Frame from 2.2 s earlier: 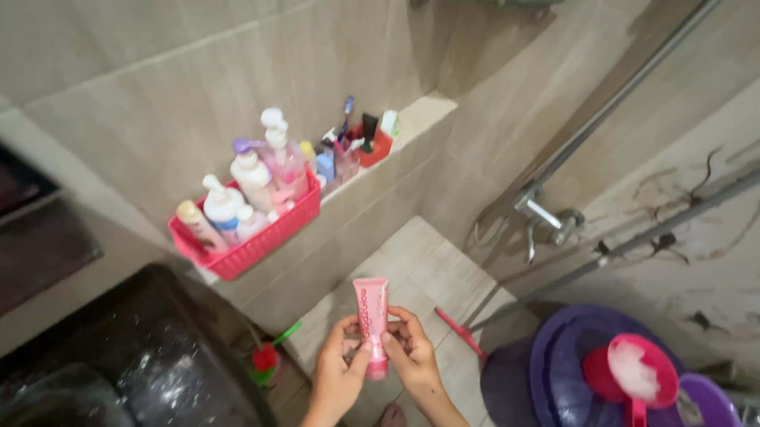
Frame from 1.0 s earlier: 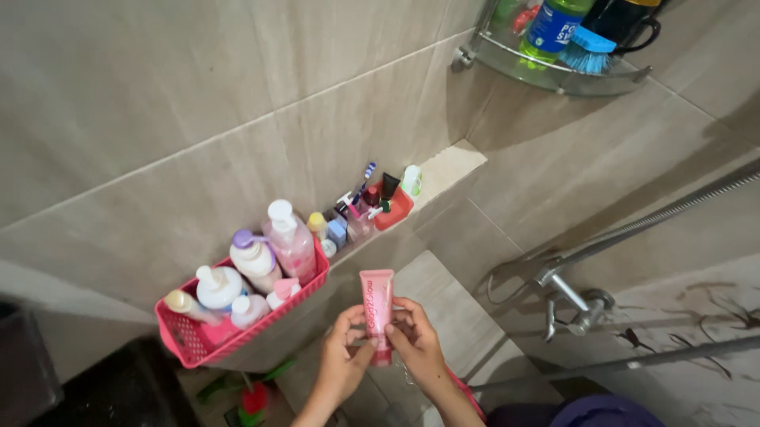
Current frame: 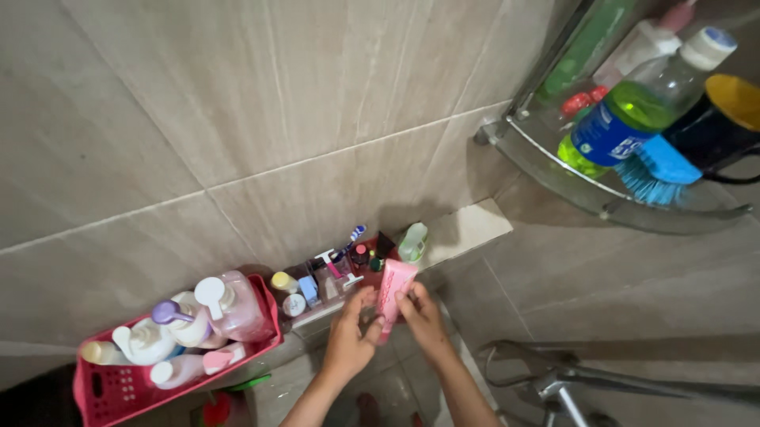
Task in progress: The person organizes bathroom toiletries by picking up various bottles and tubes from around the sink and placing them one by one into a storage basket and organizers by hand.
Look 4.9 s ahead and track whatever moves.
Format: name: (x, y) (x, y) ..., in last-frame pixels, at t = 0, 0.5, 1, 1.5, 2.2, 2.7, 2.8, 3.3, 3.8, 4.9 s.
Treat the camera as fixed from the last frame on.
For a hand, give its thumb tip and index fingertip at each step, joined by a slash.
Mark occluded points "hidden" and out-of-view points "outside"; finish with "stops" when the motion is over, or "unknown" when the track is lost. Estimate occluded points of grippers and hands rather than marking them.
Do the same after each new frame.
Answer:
pink tube: (393, 295) (383, 253) (371, 255) (366, 267) (359, 268) stops
left hand: (380, 322)/(370, 287) (355, 265)/(351, 243) (360, 265)/(357, 242) (357, 268)/(354, 244) (344, 327)/(334, 299) outside/(186, 412) outside outside outside outside
right hand: (399, 295)/(395, 291) (388, 254)/(389, 253) (376, 263)/(380, 249) (374, 274)/(381, 256) (374, 292)/(375, 275) (242, 380)/(236, 367) (196, 415)/(188, 400) outside outside outside

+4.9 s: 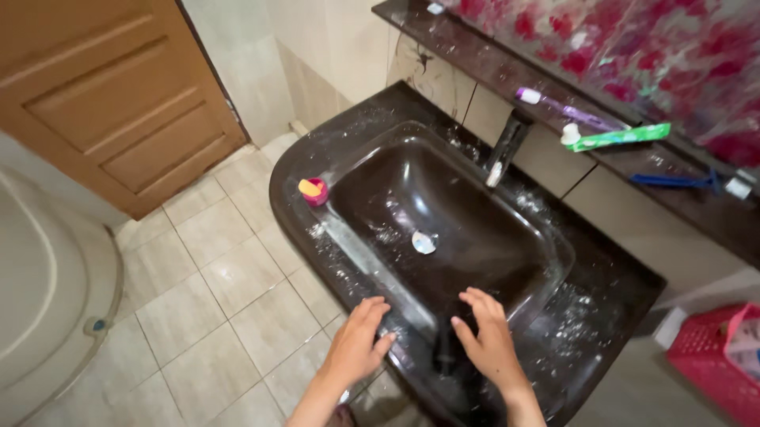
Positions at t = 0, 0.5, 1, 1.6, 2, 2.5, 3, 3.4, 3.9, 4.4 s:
black tube: (445, 346) (445, 346) (445, 346) (445, 346) (445, 344) (445, 341) (431, 302) (419, 252) (411, 240) (413, 243)
left hand: (392, 336)/(386, 307) (363, 317)/(362, 289) (393, 274)/(392, 246) (403, 258)/(411, 233) (387, 263)/(403, 240) (393, 278)/(413, 259) (401, 305)/(422, 292) (401, 263)/(420, 244) (394, 251)/(409, 230) (393, 255)/(410, 234)
right hand: (456, 319)/(464, 293) (443, 318)/(455, 293) (447, 288)/(461, 261) (446, 281)/(471, 261) (443, 313)/(474, 303) (433, 338)/(462, 332) (427, 286)/(456, 288) (418, 261)/(437, 249) (405, 250)/(424, 236) (402, 256)/(424, 238)

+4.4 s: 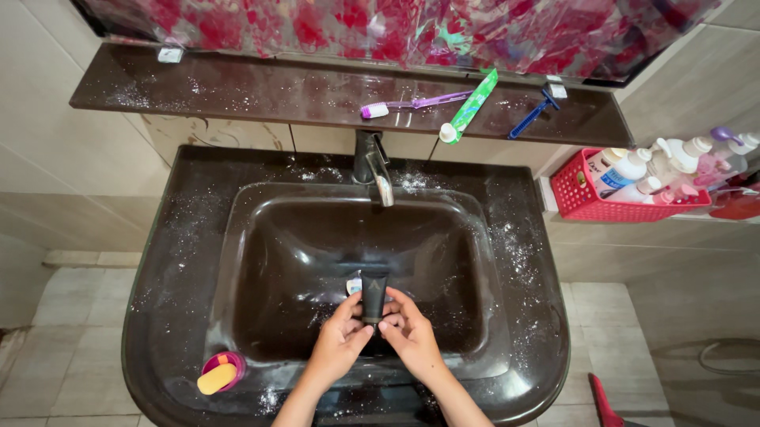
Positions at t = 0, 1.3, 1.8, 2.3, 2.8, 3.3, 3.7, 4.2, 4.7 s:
black tube: (373, 299) (373, 301) (373, 301) (374, 302) (392, 302) (435, 316) (502, 341) (636, 415) (687, 426)
left hand: (371, 330)/(364, 294) (372, 332)/(365, 295) (372, 333)/(364, 295) (374, 332)/(367, 295) (389, 333)/(384, 295) (426, 349)/(431, 307) (497, 378)/(504, 331) outside/(649, 410) outside/(697, 415)
right hand: (382, 327)/(384, 290) (382, 329)/(384, 293) (383, 329)/(385, 294) (384, 329)/(386, 294) (400, 331)/(406, 303) (439, 348)/(451, 325) (510, 375)/(523, 352) outside outside

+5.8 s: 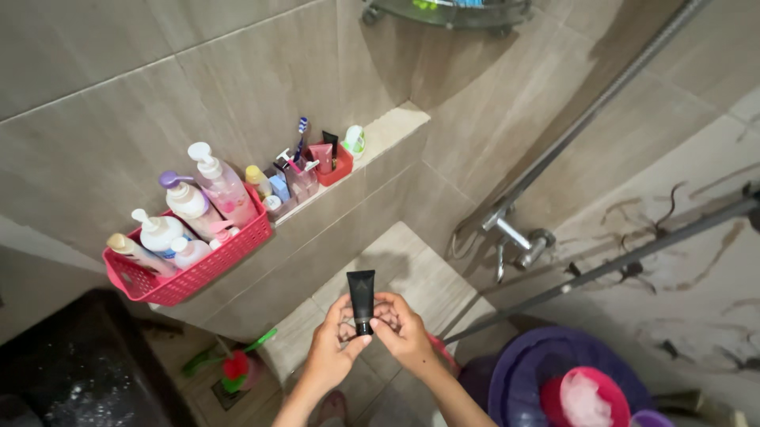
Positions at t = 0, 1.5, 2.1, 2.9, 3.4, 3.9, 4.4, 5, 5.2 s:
black tube: (362, 300) (348, 210) (358, 165) (352, 170) (349, 167) (345, 162) (345, 162) hidden hidden
left hand: (366, 339)/(352, 294) (332, 218)/(322, 180) (322, 161)/(323, 141) (335, 164)/(330, 145) (331, 166)/(331, 162) (304, 185)/(303, 189) (197, 328)/(184, 327) outside outside
right hand: (373, 322)/(374, 298) (343, 189)/(346, 172) (351, 144)/(357, 125) (349, 143)/(349, 139) (344, 139)/(341, 127) (325, 137)/(318, 123) (213, 275)/(189, 262) outside outside

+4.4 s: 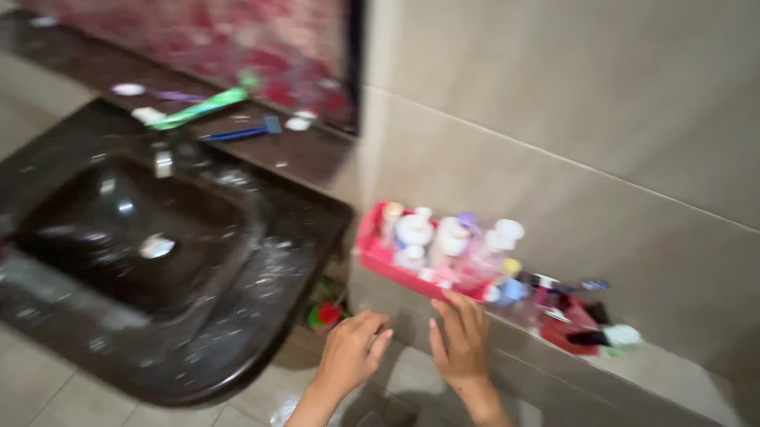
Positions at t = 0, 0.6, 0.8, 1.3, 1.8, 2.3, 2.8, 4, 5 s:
left hand: (388, 334)/(385, 323) (197, 362)/(183, 334) (188, 352)/(170, 323) (177, 337)/(150, 307) (104, 335)/(88, 305) (36, 341)/(25, 309) (70, 291)/(63, 261) (57, 245)/(64, 218) outside/(5, 197)
right hand: (434, 321)/(437, 300) (238, 332)/(235, 299) (224, 320)/(219, 288) (209, 289)/(199, 257) (155, 290)/(154, 257) (100, 298)/(105, 261) (125, 277)/(135, 240) (94, 250)/(113, 217) (56, 239)/(70, 206)

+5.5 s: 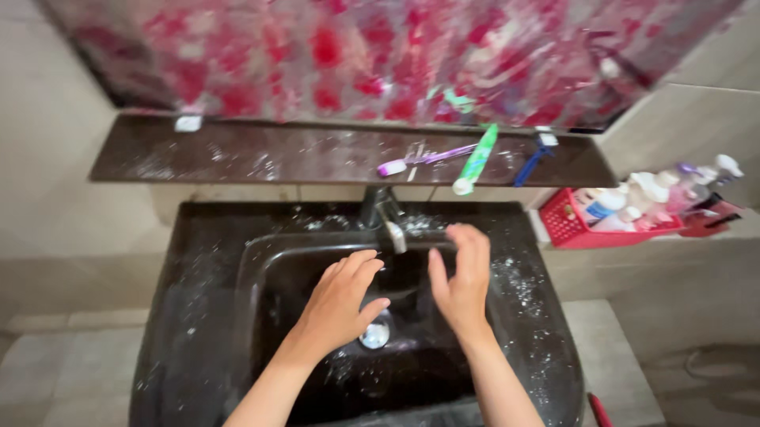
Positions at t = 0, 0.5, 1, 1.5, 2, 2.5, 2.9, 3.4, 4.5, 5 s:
green toothpaste tube: (477, 159) (489, 163) (442, 314) (408, 379) (387, 425) outside outside outside (705, 311) (722, 291)
left hand: (385, 306)/(379, 267) (401, 308)/(397, 275) (413, 350)/(401, 294) (385, 410)/(389, 393) outside outside outside outside (698, 327)/(689, 317) (703, 310)/(694, 295)
right hand: (433, 251)/(450, 227) (463, 192)/(477, 177) (483, 325)/(490, 307) (443, 376)/(435, 343) (420, 412)/(439, 387) outside/(481, 412) outside outside (739, 296)/(740, 289) outside

